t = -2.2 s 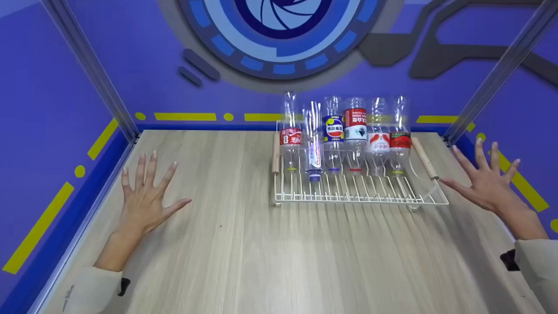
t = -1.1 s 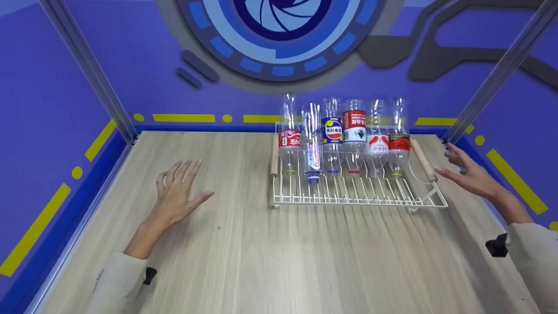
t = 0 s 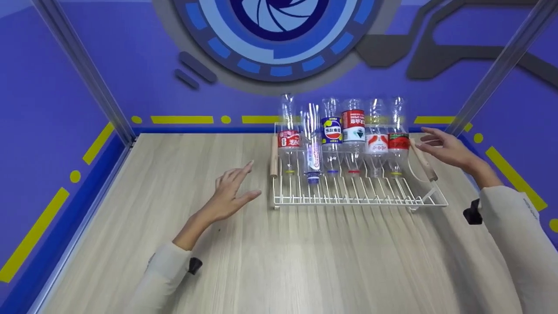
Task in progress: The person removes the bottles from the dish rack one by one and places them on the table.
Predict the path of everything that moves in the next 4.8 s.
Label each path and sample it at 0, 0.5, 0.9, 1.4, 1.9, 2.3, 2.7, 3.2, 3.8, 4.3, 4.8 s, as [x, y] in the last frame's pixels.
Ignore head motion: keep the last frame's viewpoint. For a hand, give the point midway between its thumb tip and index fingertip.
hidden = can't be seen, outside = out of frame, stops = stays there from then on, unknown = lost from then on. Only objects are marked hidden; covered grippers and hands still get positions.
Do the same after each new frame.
clear bottle with red label and yellow neck ring: [398, 140] [398, 140] [398, 140] [398, 140] [398, 140] [398, 140] [400, 133] [410, 124] [410, 122] [398, 122] [373, 130]
left hand: [259, 180] [278, 182] stops
right hand: [420, 141] [413, 134] [408, 136] [404, 138] [401, 138] [401, 138] [405, 131] [416, 124] [417, 122] [404, 127] [383, 135]

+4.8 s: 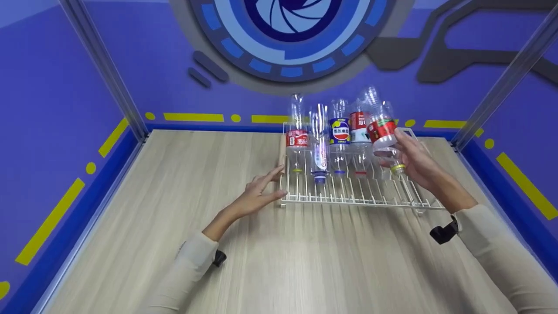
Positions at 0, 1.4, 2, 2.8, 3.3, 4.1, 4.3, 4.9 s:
clear bottle with red label and yellow neck ring: [381, 131] [342, 169] [331, 185] [324, 190] [309, 183] [265, 140] [258, 138] [248, 143]
left hand: [287, 181] [286, 172] [300, 190] [294, 198] [279, 187] [256, 169] stops
right hand: [391, 137] [358, 170] [352, 183] [369, 178] [415, 162] [445, 166] [441, 170] [439, 173]

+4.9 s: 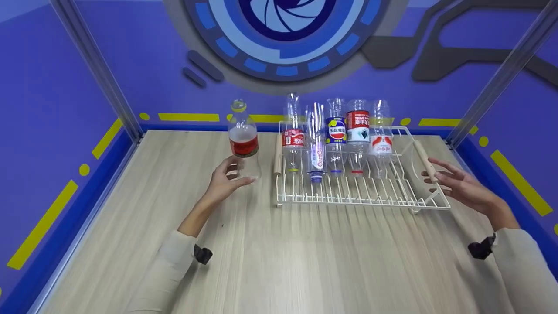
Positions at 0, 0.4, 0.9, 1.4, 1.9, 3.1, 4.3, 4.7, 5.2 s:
clear bottle with red label and yellow neck ring: [244, 143] [246, 145] [261, 142] stops
left hand: [252, 171] [256, 169] [265, 164] [261, 163] [264, 160] [261, 177] [282, 184] stops
right hand: [434, 171] [435, 172] [436, 172] [435, 171] [434, 172] [433, 171] [435, 164] [421, 151] [398, 152]

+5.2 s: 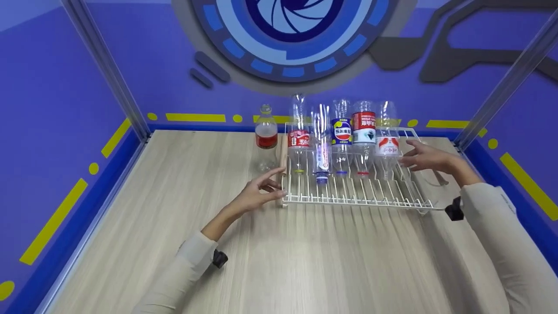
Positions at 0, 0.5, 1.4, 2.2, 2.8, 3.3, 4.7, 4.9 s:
clear bottle with white and red label: [388, 144] [388, 144] [391, 140] [408, 126] [400, 113] [364, 131] [333, 176] [332, 178]
right hand: [404, 154] [396, 154] [397, 149] [422, 134] [420, 125] [391, 140] [362, 177] [362, 178]

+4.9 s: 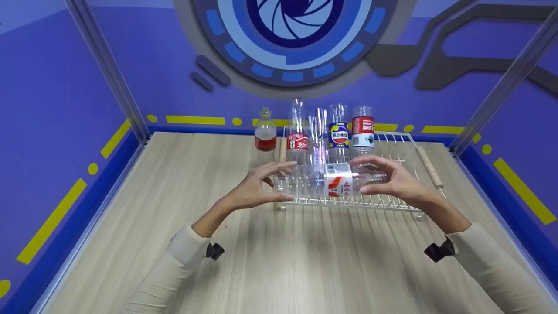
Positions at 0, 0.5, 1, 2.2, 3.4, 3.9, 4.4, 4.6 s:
clear bottle with white and red label: [330, 180] [329, 184] [321, 188] [265, 149] [239, 134] [241, 144] stops
left hand: [297, 184] [300, 192] [292, 192] [248, 171] [243, 160] stops
right hand: [359, 180] [358, 184] [369, 182] [433, 167] [433, 171] stops

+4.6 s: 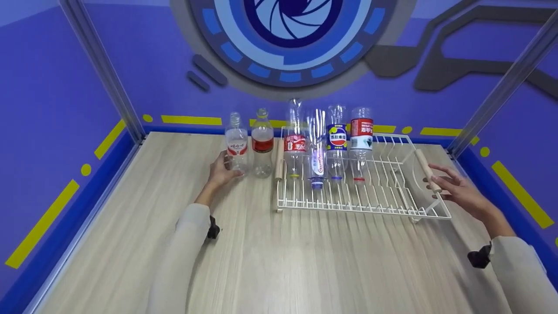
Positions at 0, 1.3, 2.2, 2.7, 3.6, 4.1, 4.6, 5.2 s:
left hand: [240, 165] [226, 177] [275, 189] [284, 188] stops
right hand: [432, 175] [431, 175] [431, 174] [432, 172] [384, 156] [369, 159] [366, 157] [384, 153]

